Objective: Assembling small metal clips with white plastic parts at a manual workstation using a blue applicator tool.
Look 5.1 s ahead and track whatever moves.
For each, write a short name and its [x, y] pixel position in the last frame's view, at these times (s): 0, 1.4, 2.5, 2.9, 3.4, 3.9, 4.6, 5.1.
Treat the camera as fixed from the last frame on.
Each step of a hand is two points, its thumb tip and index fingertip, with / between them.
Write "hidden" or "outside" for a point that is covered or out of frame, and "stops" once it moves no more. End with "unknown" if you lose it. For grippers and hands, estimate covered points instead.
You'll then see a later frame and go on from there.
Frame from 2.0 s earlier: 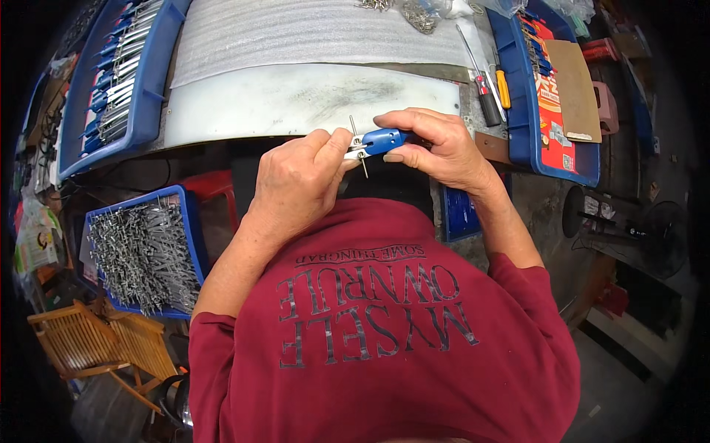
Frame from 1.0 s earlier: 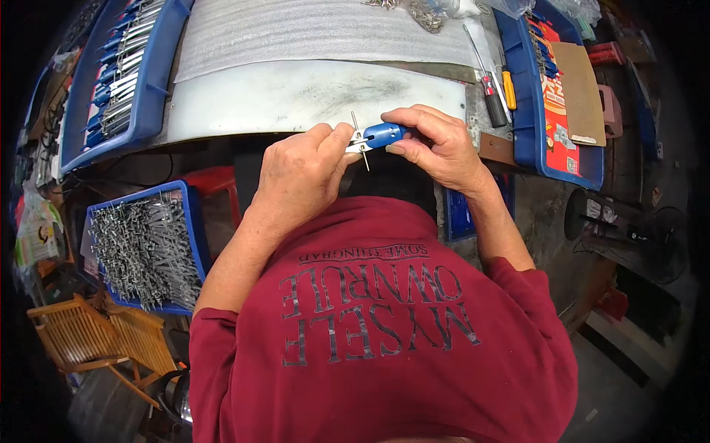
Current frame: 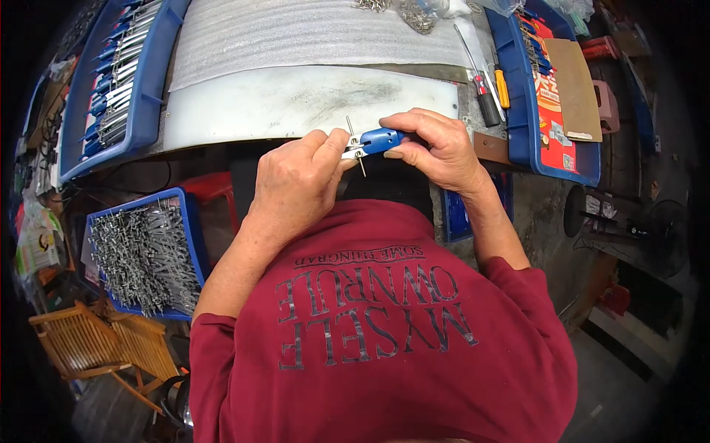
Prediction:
metal clip with blue plastic head: [371, 143] [372, 141] [367, 132] [366, 131] [364, 130] [364, 126] [341, 96] [344, 98]
right hand: [386, 155]/[385, 124] [391, 152]/[385, 122] [390, 144]/[385, 108] [389, 141]/[382, 112] [387, 137]/[381, 110] [389, 132]/[380, 106] [400, 15]/[390, 6] [393, 23]/[387, 16]

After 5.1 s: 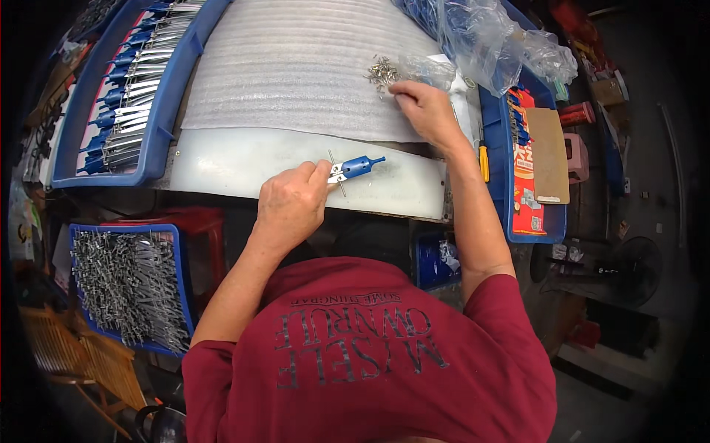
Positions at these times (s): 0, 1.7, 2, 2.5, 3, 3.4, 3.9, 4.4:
right hand: [399, 97]/[393, 88] [405, 109]/[404, 107] [392, 130]/[397, 128] [373, 160]/[376, 158] [371, 159]/[377, 156] [369, 159]/[375, 158] [370, 156]/[377, 157] [386, 93]/[394, 97]

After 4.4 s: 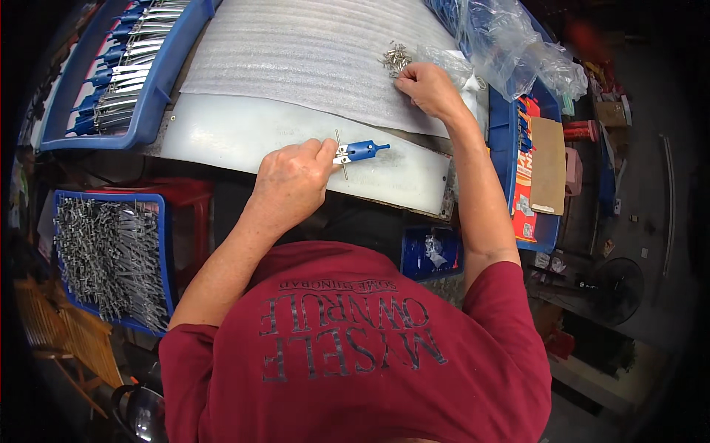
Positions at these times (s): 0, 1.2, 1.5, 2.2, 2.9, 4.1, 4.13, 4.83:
metal clip with blue plastic head: [354, 152] [355, 150] [354, 149] [353, 150] [353, 149] [366, 164] [366, 164] [366, 170]
left hand: [330, 165]/[327, 154] [331, 164]/[326, 152] [329, 166]/[329, 148] [327, 165]/[328, 148] [328, 163]/[327, 150] [338, 181]/[340, 164] [338, 181]/[341, 165] [339, 189]/[344, 168]
right hand: [397, 80]/[404, 86] [379, 142]/[381, 140] [377, 146]/[382, 144] [378, 150]/[382, 150] [376, 153]/[387, 146] [385, 153]/[378, 145] [386, 154]/[379, 144] [386, 159]/[377, 154]

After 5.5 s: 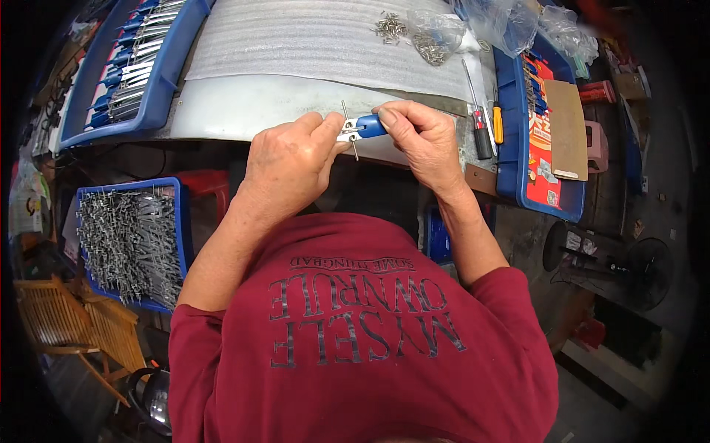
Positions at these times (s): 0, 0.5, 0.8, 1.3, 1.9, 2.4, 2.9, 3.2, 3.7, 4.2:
metal clip with blue plastic head: [362, 127] [364, 129] [361, 133] [356, 121] [360, 108] [366, 104] [364, 107] [358, 114] [358, 108] [355, 92]
left hand: [335, 146]/[340, 122] [340, 149]/[339, 130] [333, 151]/[339, 129] [333, 142]/[332, 123] [338, 129]/[336, 109] [342, 126]/[341, 106] [342, 127]/[338, 107] [336, 133]/[335, 113] [334, 127]/[333, 107] [333, 111]/[337, 89]
right hand: [381, 117]/[374, 114] [381, 122]/[375, 119] [379, 125]/[376, 127] [375, 117]/[374, 119] [378, 106]/[376, 113] [383, 102]/[383, 109] [380, 102]/[382, 113] [379, 110]/[381, 118] [376, 104]/[379, 113] [375, 98]/[374, 101]

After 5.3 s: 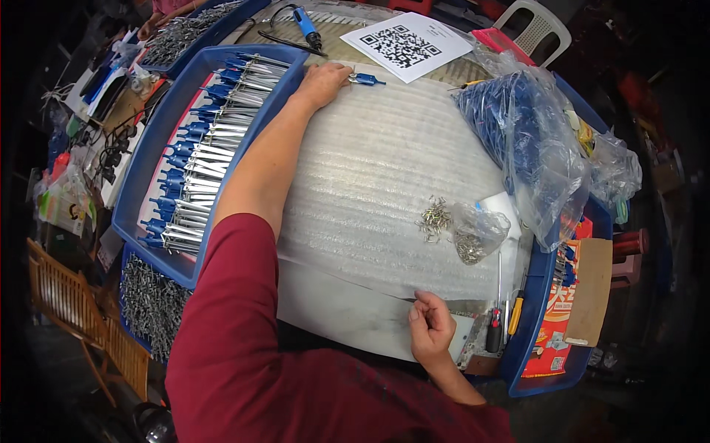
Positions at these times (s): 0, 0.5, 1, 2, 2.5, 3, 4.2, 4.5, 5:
metal clip with blue plastic head: hidden hidden hidden hidden [182, 191] [155, 185] [145, 182] [179, 176] [191, 177]
left hand: [346, 82]/[349, 74] [342, 77]/[347, 72] [338, 83]/[338, 74] [171, 171]/[166, 165] [179, 195]/[171, 177] [147, 183]/[142, 167] [136, 175]/[138, 171] [168, 167]/[166, 170] [178, 174]/[168, 166]
right hand: [412, 312]/[418, 294] [412, 314]/[419, 295] [412, 309]/[419, 294] [425, 290]/[427, 277] [425, 289]/[427, 275] [424, 289]/[424, 276] [431, 296]/[423, 294] [434, 294]/[427, 291] [433, 293]/[427, 289]

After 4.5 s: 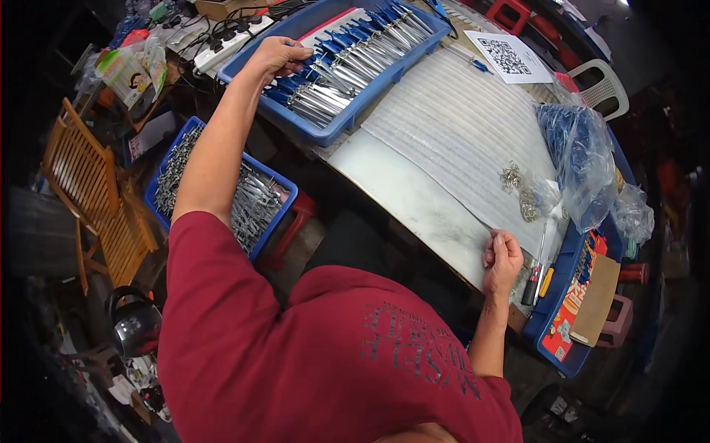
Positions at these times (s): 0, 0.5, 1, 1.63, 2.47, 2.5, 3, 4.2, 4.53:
bare metal clip with cross pin: hidden hidden hidden hidden [191, 148] [192, 147] [231, 143] [455, 229] [457, 224]
left hand: [312, 50]/[305, 53] [310, 63]/[299, 55] [216, 149]/[212, 144] [194, 176]/[189, 170] [188, 153]/[191, 147] [185, 153]/[188, 145] [203, 131]/[209, 124] [453, 233]/[461, 231] [460, 225]/[457, 233]
right hand: [498, 236]/[492, 233] [497, 235]/[492, 233] [503, 237]/[499, 231] [504, 237]/[500, 231] [504, 238]/[500, 232] [504, 238]/[500, 232] [495, 232]/[490, 228] [463, 245]/[445, 256] [461, 244]/[450, 240]

